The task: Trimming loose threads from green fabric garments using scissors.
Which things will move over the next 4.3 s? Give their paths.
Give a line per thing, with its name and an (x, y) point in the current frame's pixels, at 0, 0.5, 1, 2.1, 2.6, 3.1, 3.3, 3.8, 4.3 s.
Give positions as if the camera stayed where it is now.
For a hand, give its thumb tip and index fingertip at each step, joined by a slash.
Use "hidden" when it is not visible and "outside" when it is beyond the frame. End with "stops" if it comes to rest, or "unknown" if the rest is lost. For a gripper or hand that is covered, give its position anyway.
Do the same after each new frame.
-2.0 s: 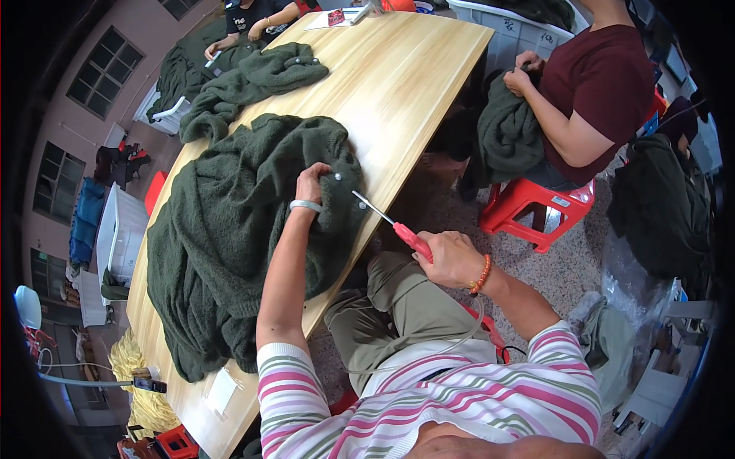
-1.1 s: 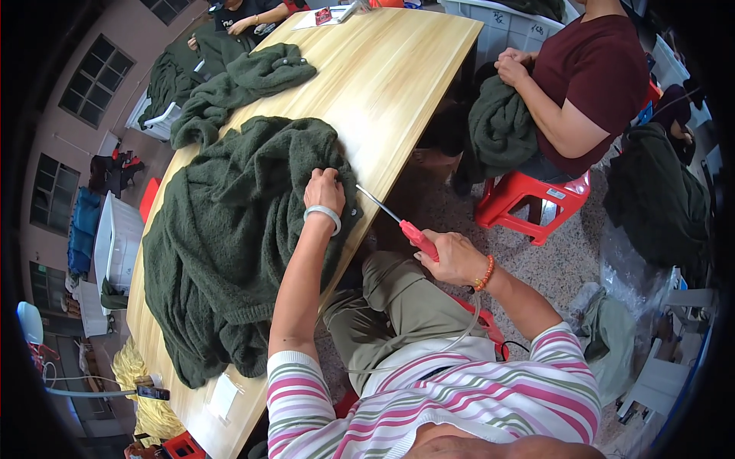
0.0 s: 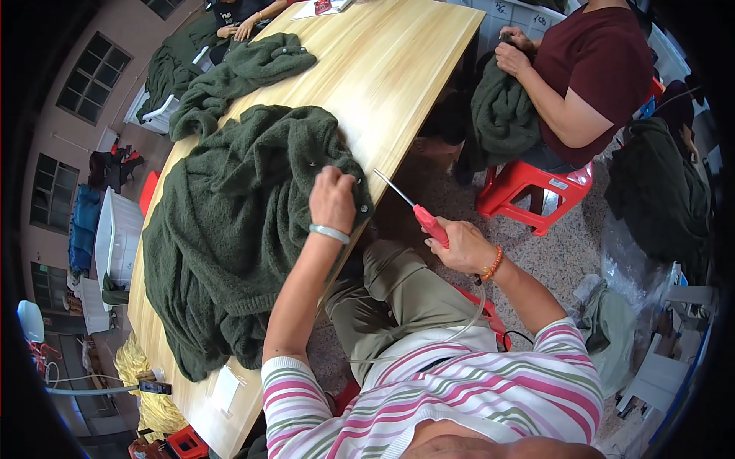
red air blow gun with metal nozzle: (428, 223) (427, 231) (416, 235) (439, 231) (448, 229) (457, 222) (439, 225) (440, 226) (448, 223)
dark green buttoned cardigan: (278, 178) (274, 173) (274, 174) (278, 178) (280, 180) (210, 111) (175, 180) (212, 199) (205, 174)
left hand: (347, 183)/(351, 179) (346, 183)/(342, 178) (349, 184)/(344, 177) (357, 211)/(353, 201) (362, 211)/(355, 196) (91, 99)/(84, 74) (50, 236)/(52, 237) (252, 270)/(253, 256) (148, 99)/(146, 100)
right hand: (431, 242)/(434, 231) (433, 250)/(435, 238) (425, 252)/(427, 242) (440, 248)/(443, 237) (447, 248)/(449, 235) (457, 240)/(455, 228) (445, 243)/(443, 232) (439, 246)/(438, 235) (446, 242)/(446, 231)

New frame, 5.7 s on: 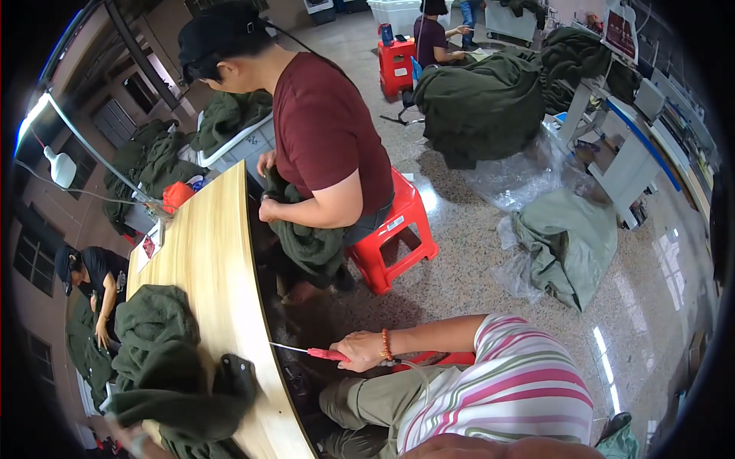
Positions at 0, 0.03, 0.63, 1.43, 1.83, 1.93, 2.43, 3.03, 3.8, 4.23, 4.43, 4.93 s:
red air blow gun with metal nozzle: (325, 355) (326, 354) (337, 353) (362, 405) (350, 395) (348, 390) (322, 389) (323, 403) (322, 366) (318, 389) (324, 378) (316, 391)
dark green buttoned cardigan: (184, 396) (180, 395) (220, 426) (221, 431) (217, 431) (215, 429) (215, 424) (212, 424) (214, 406) (224, 427) (213, 424) (214, 427)
left hand: (156, 398)/(158, 392) (158, 396)/(160, 390) (295, 430)/(291, 424) (279, 422)/(279, 417) (282, 423)/(269, 425) (276, 410)/(253, 416) (255, 411)/(250, 406) (255, 406)/(254, 402) (263, 395)/(261, 392) (262, 410)/(261, 407) (259, 402)/(246, 407) (247, 409)/(246, 405)
right hand: (343, 367)/(341, 356) (343, 366)/(341, 355) (348, 368)/(343, 355) (378, 400)/(370, 394) (364, 395)/(351, 390) (361, 390)/(349, 385) (338, 391)/(335, 383) (346, 404)/(341, 398) (338, 372)/(330, 369) (330, 394)/(323, 385) (335, 386)/(329, 376) (328, 395)/(322, 386)

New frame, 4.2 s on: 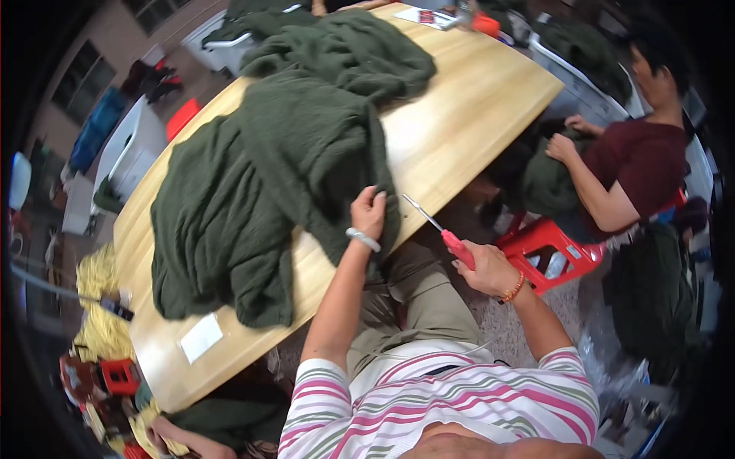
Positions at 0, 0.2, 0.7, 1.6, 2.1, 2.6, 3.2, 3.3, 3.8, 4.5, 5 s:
red air blow gun with metal nozzle: (457, 248) (470, 249) (454, 247) (443, 299) (443, 299) (440, 282) (475, 198) (479, 186) (495, 134) (494, 136) (497, 189)
dark green buttoned cardigan: (322, 155) (325, 142) (321, 143) (320, 159) (319, 167) (320, 148) (435, 175) (454, 146) (518, 86) stops
dark green buttoned cardigan: (356, 55) (356, 55) (356, 55) (356, 55) (356, 55) (356, 55) (356, 55) (356, 55) (356, 55) (373, 80) (395, 155)
left hand: (384, 193)/(385, 189) (398, 188)/(382, 175) (374, 176)/(376, 172) (355, 225)/(358, 216) (351, 223)/(353, 216) (325, 220)/(320, 202) (440, 251)/(452, 233) (444, 208)/(454, 180) (385, 120)/(386, 97) (382, 146)/(390, 135) (356, 248)/(356, 236)
right hand: (460, 262)/(461, 251) (469, 264)/(473, 253) (458, 261)/(460, 251) (458, 308)/(458, 299) (454, 312)/(453, 302) (451, 295)/(452, 286) (453, 219)/(438, 195) (473, 168)/(463, 135) (489, 142)/(486, 143) (486, 142)/(480, 142) (489, 205)/(481, 194)

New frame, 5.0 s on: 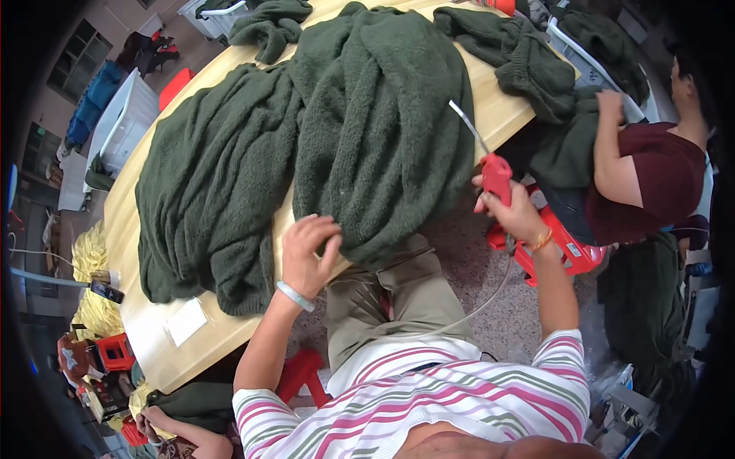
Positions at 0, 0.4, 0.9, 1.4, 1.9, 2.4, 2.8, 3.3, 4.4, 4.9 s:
red air blow gun with metal nozzle: (496, 179) (460, 261) (419, 266) (438, 274) (425, 268) (431, 266) (442, 292) (437, 290) (478, 224) (569, 189)
dark green buttoned cardigan: (385, 132) (387, 131) (391, 125) (389, 126) (387, 128) (386, 132) (387, 131) (378, 137) (411, 109) (455, 134)
left hand: (335, 238)/(334, 225) (352, 195)/(348, 192) (340, 187)/(351, 191) (355, 211)/(354, 217) (357, 213)/(355, 214) (350, 215)/(355, 221) (353, 223)/(358, 229) (357, 223)/(359, 231) (438, 210)/(438, 190) (456, 225)/(461, 191)
right hand: (486, 196)/(478, 182) (459, 279)/(456, 256) (430, 281)/(433, 267) (444, 289)/(445, 273) (434, 286)/(438, 271) (439, 285)/(442, 270) (451, 306)/(453, 292) (446, 307)/(447, 294) (463, 247)/(465, 227) (541, 205)/(545, 187)

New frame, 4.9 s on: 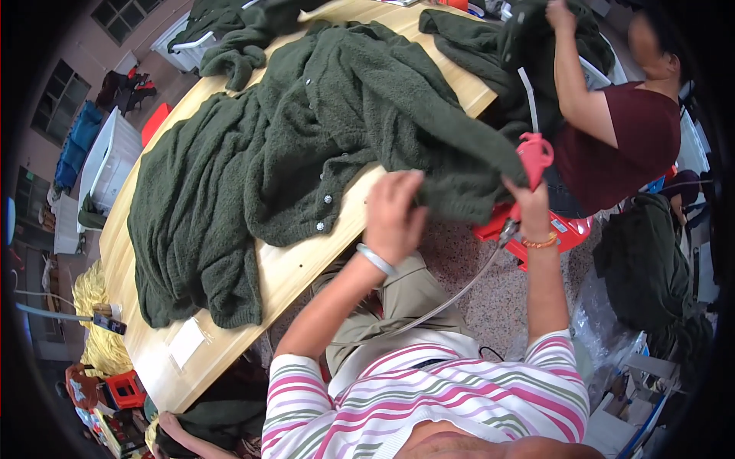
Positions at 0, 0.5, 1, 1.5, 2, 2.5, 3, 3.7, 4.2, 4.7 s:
red air blow gun with metal nozzle: (533, 158) (626, 167) (486, 11) (390, 173) (375, 221) (350, 225) (351, 235) (353, 237) (333, 252) (319, 264)
dark green buttoned cardigan: (413, 126) (470, 119) (356, 41) (326, 150) (334, 148) (320, 155) (323, 150) (317, 155) stops
left hand: (424, 210)/(421, 176) (400, 132)/(411, 133) (215, 2)/outside (212, 246)/(209, 230) (281, 169)/(279, 159) (284, 184)/(275, 174) (274, 202)/(270, 191) (263, 218)/(249, 200) (247, 221)/(240, 211) (249, 227)/(243, 223)
right hand: (507, 179)/(509, 161) (590, 185)/(595, 157) (446, 60)/(431, 36) (378, 199)/(380, 184) (375, 241)/(380, 222) (359, 246)/(364, 232) (360, 252)/(363, 236) (358, 255)/(358, 238) (343, 265)/(342, 248) (333, 275)/(336, 262)

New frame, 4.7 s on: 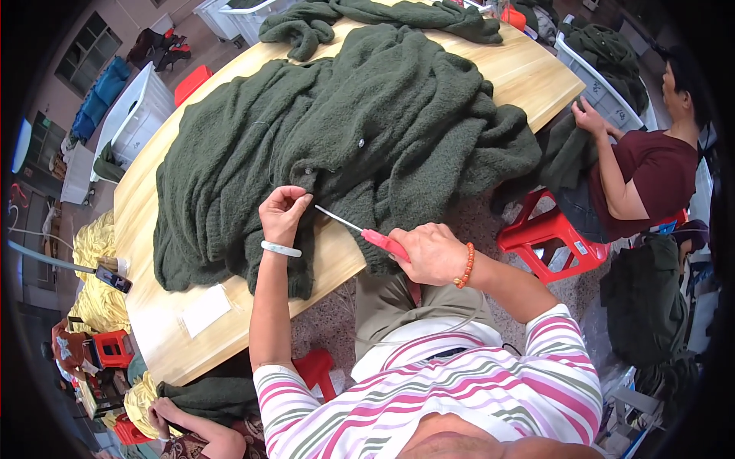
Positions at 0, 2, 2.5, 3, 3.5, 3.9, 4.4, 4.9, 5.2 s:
red air blow gun with metal nozzle: (384, 243) (466, 223) (431, 227) (425, 222) (474, 212) (492, 220) (500, 238) (486, 241) (477, 243)
dark green buttoned cardigan: (396, 138) hidden (225, 265) (244, 279) (223, 298) (226, 308) stops
dark green buttoned cardigan: (392, 121) (392, 121) (392, 121) (392, 121) (392, 121) (402, 123) (416, 131) (398, 126) (403, 127)
right hand: (398, 255)/(401, 243) (468, 241)/(461, 220) (433, 242)/(424, 228) (425, 241)/(417, 224) (465, 230)/(465, 216) (487, 238)/(485, 224) (494, 253)/(494, 237) (485, 257)/(488, 244) (478, 260)/(480, 245)

